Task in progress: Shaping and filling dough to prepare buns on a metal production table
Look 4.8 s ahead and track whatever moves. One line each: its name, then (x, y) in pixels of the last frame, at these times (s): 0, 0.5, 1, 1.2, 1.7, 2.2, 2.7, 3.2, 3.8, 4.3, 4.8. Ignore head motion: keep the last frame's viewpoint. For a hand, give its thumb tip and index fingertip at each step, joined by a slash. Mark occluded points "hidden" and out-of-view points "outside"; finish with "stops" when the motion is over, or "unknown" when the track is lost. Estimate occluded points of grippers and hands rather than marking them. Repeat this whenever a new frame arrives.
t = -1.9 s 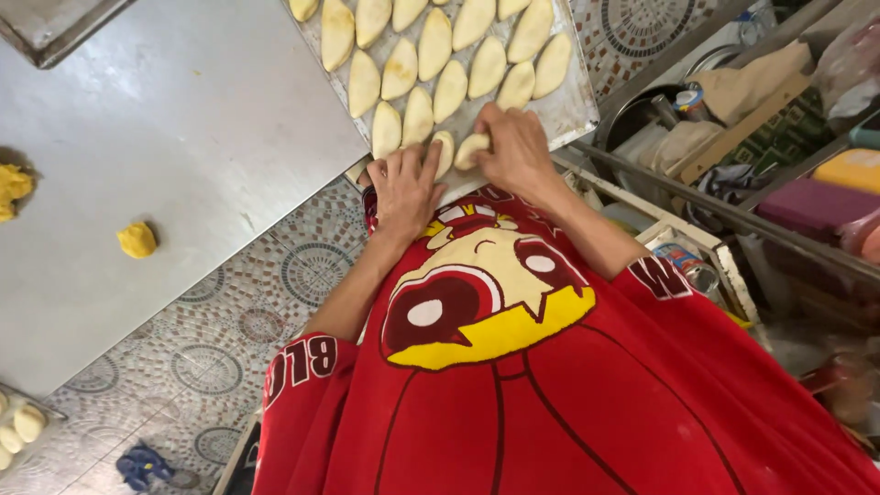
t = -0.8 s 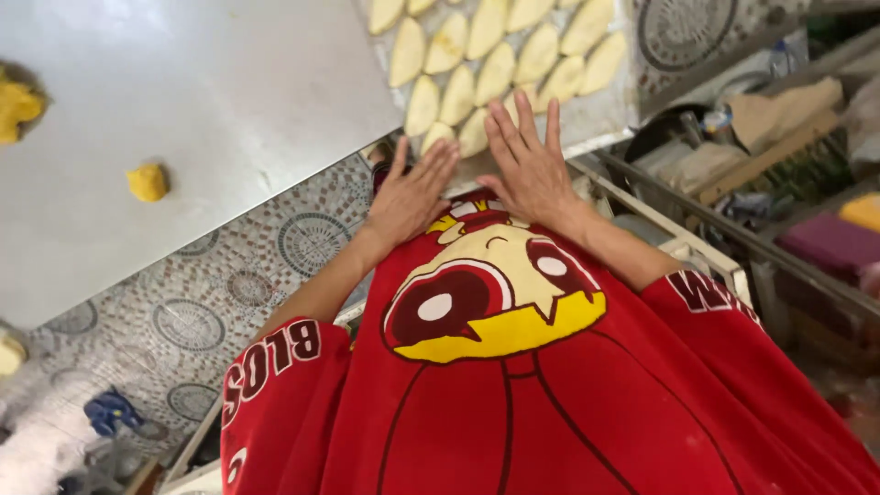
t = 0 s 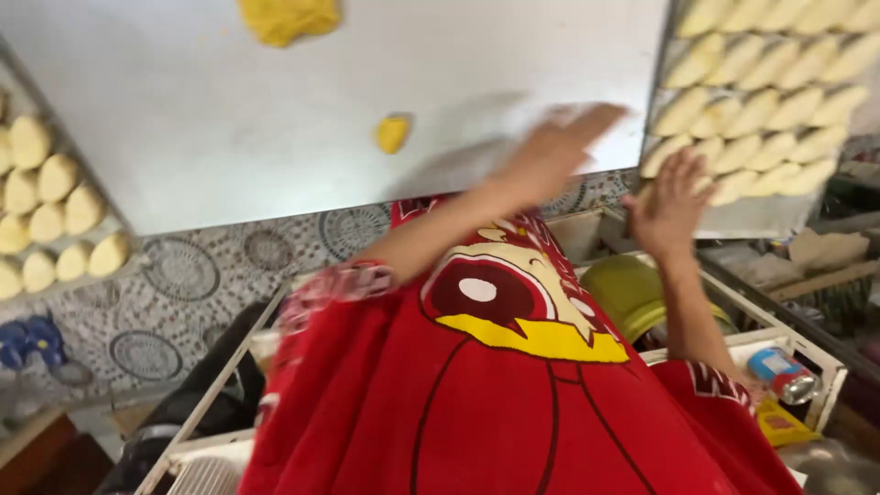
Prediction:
small yellow filling ball: (393, 133) (406, 125) (451, 94) (562, 44) outside outside (561, 49) (474, 127) (564, 157) (543, 141) hidden
pale dough piece: hidden hidden hidden hidden hidden outside outside (494, 92) (654, 179) (655, 199) (506, 120)
left hand: (586, 167)/(610, 117) (404, 139)/(389, 89) (406, 87)/(395, 65) outside outside outside (509, 9)/(511, 17) (477, 107)/(481, 87) (594, 187)/(604, 104) (579, 131)/(602, 117) (519, 128)/(519, 73)
right hand: (626, 195)/(674, 149) (384, 147)/(392, 81) (445, 87)/(447, 64) (569, 8)/(566, 6) outside outside (549, 52)/outside (470, 116)/(491, 86) (590, 151)/(597, 129) (564, 175)/(609, 134) (531, 131)/(542, 107)

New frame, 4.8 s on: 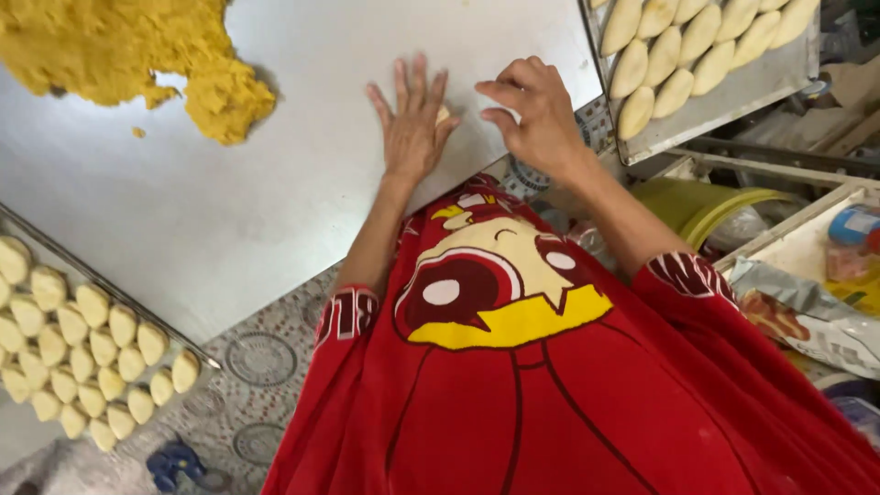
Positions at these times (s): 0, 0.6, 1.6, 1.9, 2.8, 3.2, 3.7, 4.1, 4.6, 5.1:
pale dough piece: (441, 117) hidden (426, 135) (427, 128) (637, 131) (646, 135) stops
yellow filling lump: hidden hidden hidden hidden hidden (212, 88) (313, 108) (301, 90) (377, 131) (381, 96)
left hand: (467, 116)/(444, 67) (392, 157)/(358, 133) (431, 205)/(429, 194) (279, 201)/(288, 183) (445, 159)/(452, 148) (221, 112)/(193, 86) (352, 167)/(294, 125) (329, 111)/(283, 77) (401, 148)/(351, 115) (276, 172)/(235, 171)
right hand: (474, 113)/(472, 88) (364, 123)/(363, 74) (404, 126)/(409, 98) (420, 122)/(409, 81) (647, 135)/(664, 116) (635, 122)/(656, 104) (461, 172)/(465, 148) (465, 168)/(475, 137) (338, 106)/(339, 111) (360, 69)/(367, 70)

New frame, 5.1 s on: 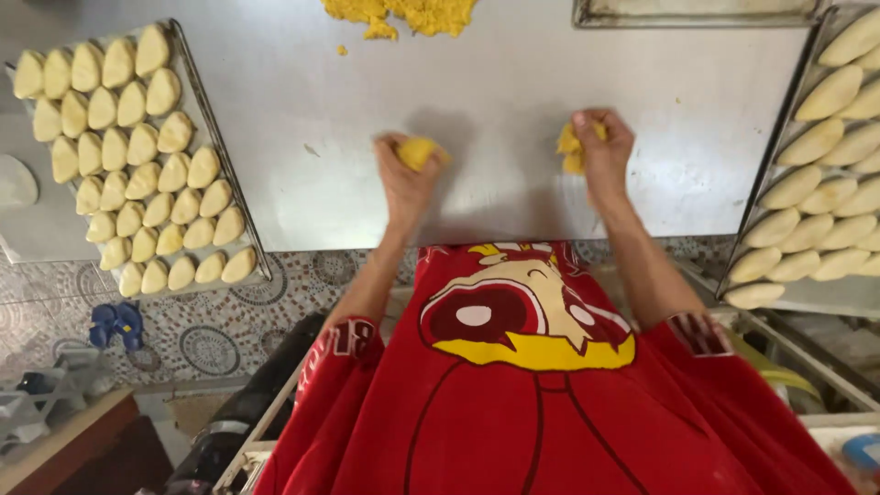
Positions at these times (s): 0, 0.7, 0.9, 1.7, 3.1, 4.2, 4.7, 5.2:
yellow filling lump: (576, 144) (520, 153) (527, 111) hidden (759, 16) outside (793, 138) (661, 185)
yellow filling chunk: (418, 153) (385, 36) stops
pale dough piece: hidden hidden hidden hidden hidden outside (726, 107) (597, 157)
yellow filling log: hidden hidden hidden hidden (474, 114) (505, 114) (491, 118) (491, 118)
left hand: (440, 152)/(409, 132) (394, 60)/(354, 17) (351, 144)/(320, 123) (555, 144)/(548, 99) (557, 111)/(540, 83) (629, 55)/(625, 34) (714, 114)/(715, 84) (597, 153)/(598, 155)
right hand: (575, 114)/(578, 117) (505, 158)/(523, 152) (506, 99)/(538, 60) (511, 155)/(546, 101) (739, 3)/(765, 3) outside (747, 115)/(757, 89) (636, 197)/(659, 163)

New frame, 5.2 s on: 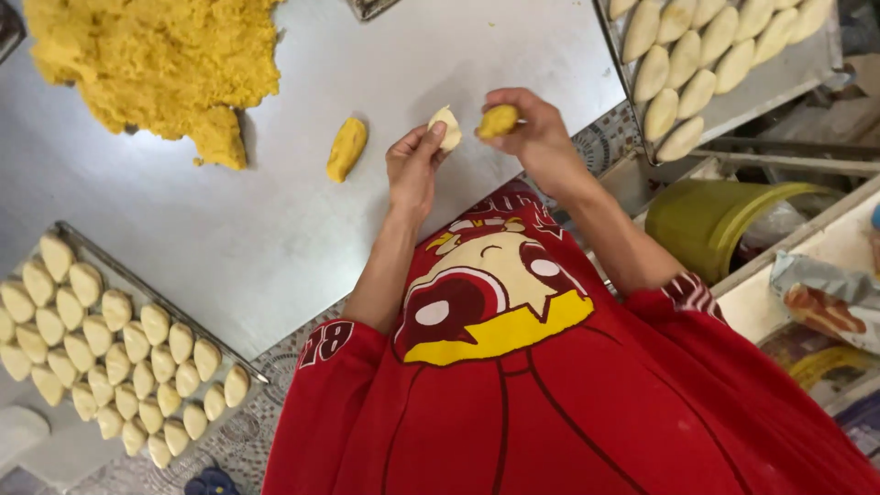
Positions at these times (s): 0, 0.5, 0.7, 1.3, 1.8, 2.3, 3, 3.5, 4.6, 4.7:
yellow filling lump: (498, 121) (541, 146) (553, 137) (504, 126) (477, 134) (507, 148) hidden hidden hidden hidden
pale dough piece: (444, 129) (527, 127) (541, 119) (508, 120) (478, 133) (509, 150) (483, 140) (469, 135) (731, 128) (723, 120)
yellow filling log: (346, 148) (346, 148) (346, 148) (346, 148) (346, 148) (346, 148) (346, 148) (346, 148) (427, 168) (397, 144)
left hand: (440, 127)/(446, 126) (547, 147)/(531, 119) (541, 129)/(536, 115) (531, 141)/(520, 86) (460, 98)/(486, 103) (526, 134)/(520, 89) (463, 227)/(382, 180) (523, 221)/(477, 175) (434, 157)/(394, 133) (394, 113)/(339, 100)
right hand: (486, 143)/(483, 104) (540, 150)/(533, 117) (549, 151)/(539, 106) (519, 137)/(517, 109) (480, 162)/(482, 114) (510, 147)/(514, 141) (405, 156)/(400, 108) (483, 151)/(476, 142) (735, 135)/(764, 112) (730, 128)/(754, 107)

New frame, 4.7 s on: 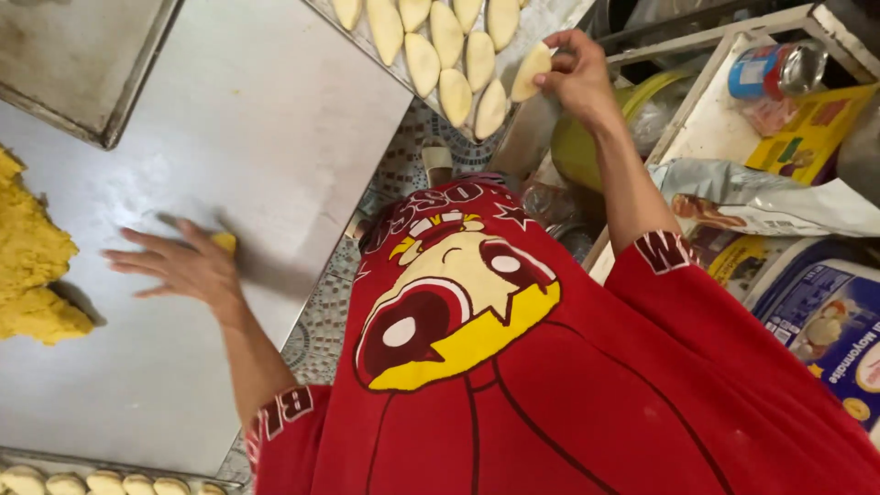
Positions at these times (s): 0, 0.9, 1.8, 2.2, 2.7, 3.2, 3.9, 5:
yellow filling log: (221, 243) (227, 264) (345, 79) (214, 63) (194, 240) (262, 236) (268, 232) (232, 248)
pale dough piece: hidden hidden hidden (50, 77) (172, 265) (252, 249) (252, 221) (229, 250)
left hand: (189, 226)/(129, 239) (233, 279)/(184, 276) outside (24, 75)/outside (183, 279)/(164, 261) (233, 259)/(244, 256) (241, 242)/(225, 231) (168, 250)/(201, 231)
right hand: (535, 80)/(546, 50) (214, 276)/(196, 257) (310, 70)/(329, 63) (169, 92)/(167, 64) (159, 291)/(143, 260) (252, 270)/(228, 241) (261, 253)/(229, 218) (235, 269)/(188, 252)

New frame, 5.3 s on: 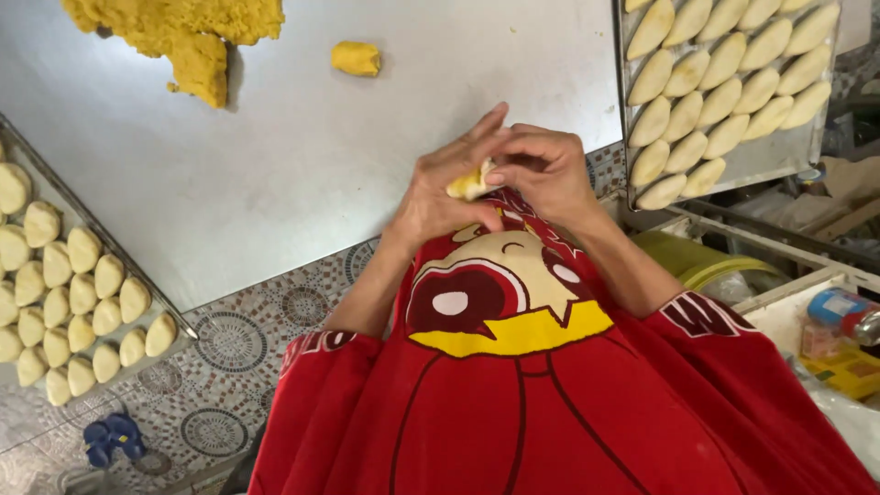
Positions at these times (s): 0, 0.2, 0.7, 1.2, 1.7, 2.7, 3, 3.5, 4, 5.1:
pale dough piece: (474, 180) (482, 151) (469, 145) (460, 141) (469, 142) (728, 172) (740, 158) stops
short yellow filling piece: (356, 58) (356, 58) (356, 58) (356, 58) (356, 58) (402, 134) (446, 165) (420, 140) (561, 81) (574, 27)
pale dough piece: hidden hidden hidden hidden hidden outside outside outside outside (391, 134)
left hand: (514, 205)/(499, 122) (505, 133)/(521, 107) (397, 220)/(318, 154) (491, 230)/(458, 158) (379, 158)/(375, 135) (412, 118)/(367, 89) (449, 174)/(435, 147) (420, 156)/(407, 136) outside (394, 142)/(391, 140)
right hand: (488, 172)/(487, 151) (480, 148)/(488, 145) (396, 138)/(409, 85) (482, 138)/(464, 138) (456, 137)/(459, 91) (729, 174)/(751, 156) (651, 153)/(668, 124) (429, 149)/(433, 125) (541, 75)/(555, 82) (556, 38)/(568, 13)

